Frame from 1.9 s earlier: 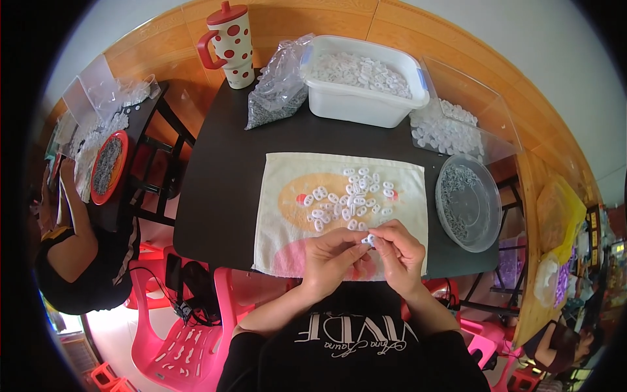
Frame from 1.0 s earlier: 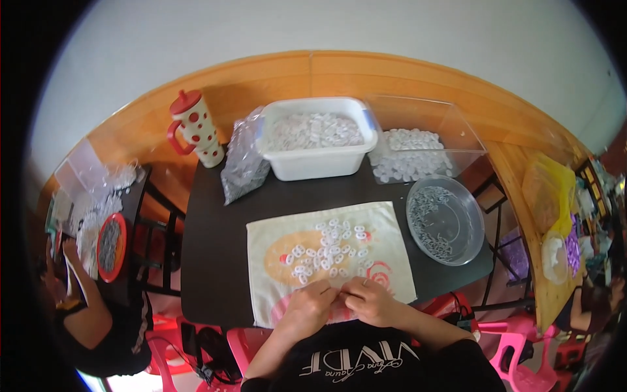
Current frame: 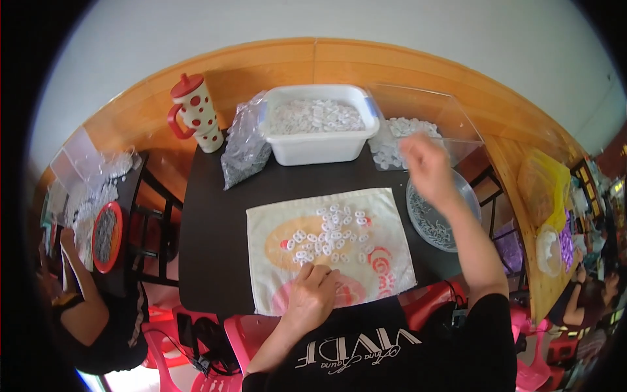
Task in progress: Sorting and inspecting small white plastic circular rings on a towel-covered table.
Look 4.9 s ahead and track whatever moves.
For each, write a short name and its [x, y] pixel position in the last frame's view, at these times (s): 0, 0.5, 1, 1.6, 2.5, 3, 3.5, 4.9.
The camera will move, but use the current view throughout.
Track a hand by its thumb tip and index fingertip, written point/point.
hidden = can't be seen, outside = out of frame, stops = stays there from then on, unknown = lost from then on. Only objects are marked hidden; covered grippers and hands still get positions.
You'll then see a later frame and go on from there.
small white plastic ring insert: hidden hidden [360, 221] hidden hidden [346, 271] stops
left hand: [336, 287]/[338, 276] [335, 287]/[336, 278] [335, 287]/[336, 276] [333, 278]/[339, 267] [335, 274]/[340, 258] [342, 273]/[347, 262] stops
right hand: [405, 153]/[402, 150] [353, 241]/[339, 234] [363, 241]/[357, 235] [350, 278]/[346, 272] [438, 226]/[436, 225] [441, 222]/[441, 221] [441, 215]/[442, 213] [351, 271]/[352, 268]

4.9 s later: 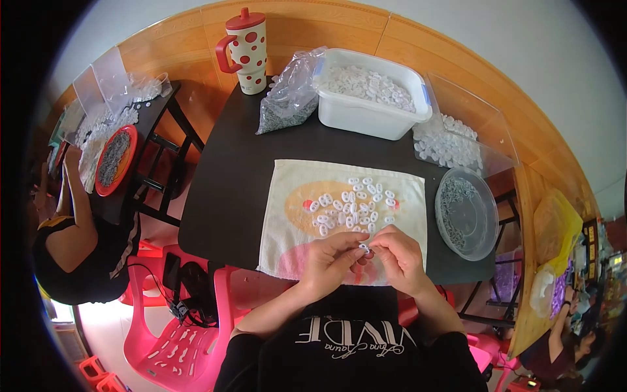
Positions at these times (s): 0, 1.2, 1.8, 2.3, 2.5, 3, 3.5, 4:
small white plastic ring insert: [364, 247] [362, 246] [347, 245] [357, 248] [364, 252] [368, 254] stops
white oval plastic shell: hidden hidden hidden [386, 245] [383, 242] [377, 245] [369, 249] [372, 250]
left hand: [358, 251]/[365, 235] [357, 252]/[365, 238] [344, 246]/[352, 237] [351, 248]/[358, 238] [358, 252]/[364, 239] [364, 257]/[371, 239] stops
right hand: [372, 248]/[374, 244] [385, 240]/[381, 236] [385, 243]/[385, 237] [386, 251]/[379, 241] [386, 243]/[380, 237] [382, 247]/[375, 238] [376, 250]/[373, 245] [378, 254]/[375, 245]

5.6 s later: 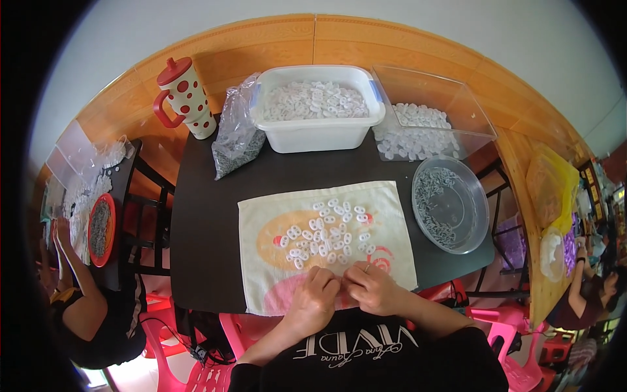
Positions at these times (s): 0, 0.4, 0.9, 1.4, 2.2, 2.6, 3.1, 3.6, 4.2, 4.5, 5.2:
left hand: [330, 289]/[336, 287] [334, 286]/[339, 277] [340, 287]/[342, 277] [337, 280]/[341, 273] [340, 277]/[345, 270] [337, 284]/[342, 276] [309, 258]/[310, 252] [309, 251]/[312, 245] [335, 267]/[339, 257] [329, 266]/[334, 255] [332, 271]/[337, 260]
right hand: [354, 295]/[352, 290] [433, 147]/[433, 147] [367, 211]/[364, 206] [351, 280]/[349, 278] [440, 208]/[435, 205] [385, 260]/[383, 260] [365, 273]/[364, 273] [368, 270]/[367, 270] [346, 260]/[347, 257] [353, 261]/[353, 261] [353, 263]/[352, 264]

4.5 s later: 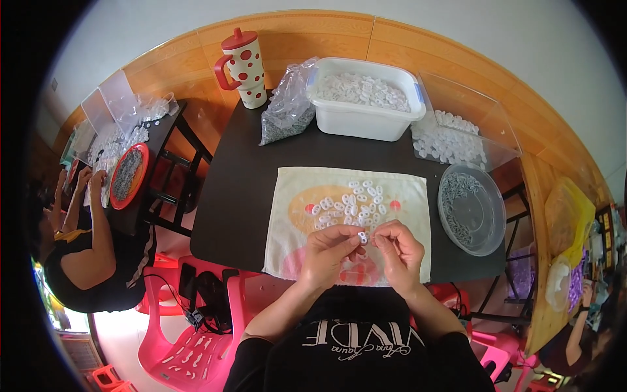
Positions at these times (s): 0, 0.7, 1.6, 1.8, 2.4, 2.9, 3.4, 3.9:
small white plastic ring insert: [362, 237] [365, 241] [364, 243] [365, 245] [343, 238] [361, 247] stops
left hand: [354, 241]/[360, 230] [357, 245]/[363, 235] [358, 247]/[363, 239] [359, 247]/[364, 239] [336, 241]/[339, 230] [355, 251]/[358, 234] [355, 253]/[359, 236] [351, 250]/[354, 238]
right hand: [378, 238]/[378, 237] [377, 240]/[376, 240] [371, 240]/[372, 242] [370, 241]/[371, 242] [372, 257]/[370, 250] [382, 237]/[378, 232] [384, 238]/[380, 233] [398, 257]/[394, 252]

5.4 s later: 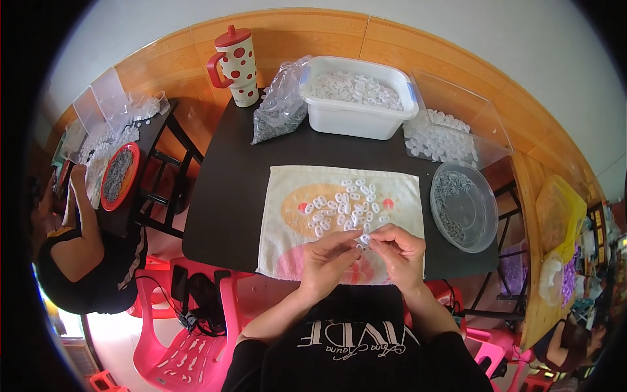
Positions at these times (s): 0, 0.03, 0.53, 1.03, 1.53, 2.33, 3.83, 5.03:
small white plastic ring insert: [361, 246] [360, 246] [363, 247] [361, 249] [359, 246] hidden [471, 111] hidden
white oval plastic shell: [364, 238] [364, 238] [364, 242] [361, 245] [359, 245] hidden [471, 111] hidden
left hand: [356, 254]/[360, 232] [356, 254]/[360, 232] [358, 255]/[361, 234] [356, 255]/[359, 237] [352, 253]/[356, 241] [337, 263]/[348, 256] [350, 262]/[356, 250] [352, 264]/[356, 260]
right hand: [371, 245]/[371, 239] [371, 245]/[371, 239] [372, 245]/[370, 242] [370, 249]/[368, 246] [372, 250]/[368, 246] [356, 278]/[357, 269] [470, 124]/[469, 118] [366, 221]/[361, 219]

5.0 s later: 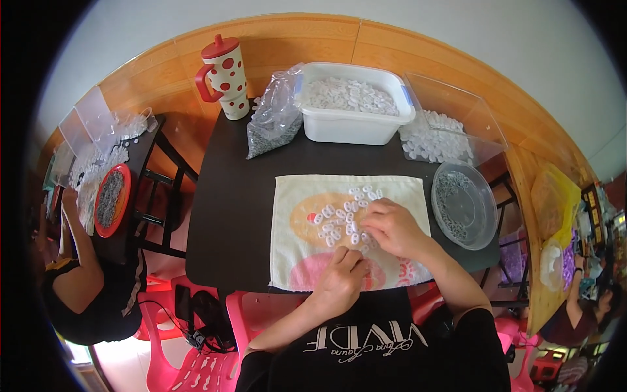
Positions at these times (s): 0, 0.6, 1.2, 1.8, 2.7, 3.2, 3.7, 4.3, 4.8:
left hand: [362, 272]/[366, 268] [352, 262]/[350, 249] [353, 259]/[357, 256] [354, 255]/[359, 246] [359, 259]/[361, 241] stops
right hand: [372, 229]/[367, 227] [363, 252]/[362, 249] [452, 206]/[452, 202] [457, 207]/[453, 202] [369, 249]/[369, 248] [372, 250]/[372, 249] [372, 250]/[371, 247] [375, 249]/[365, 240] [387, 228]/[384, 220]

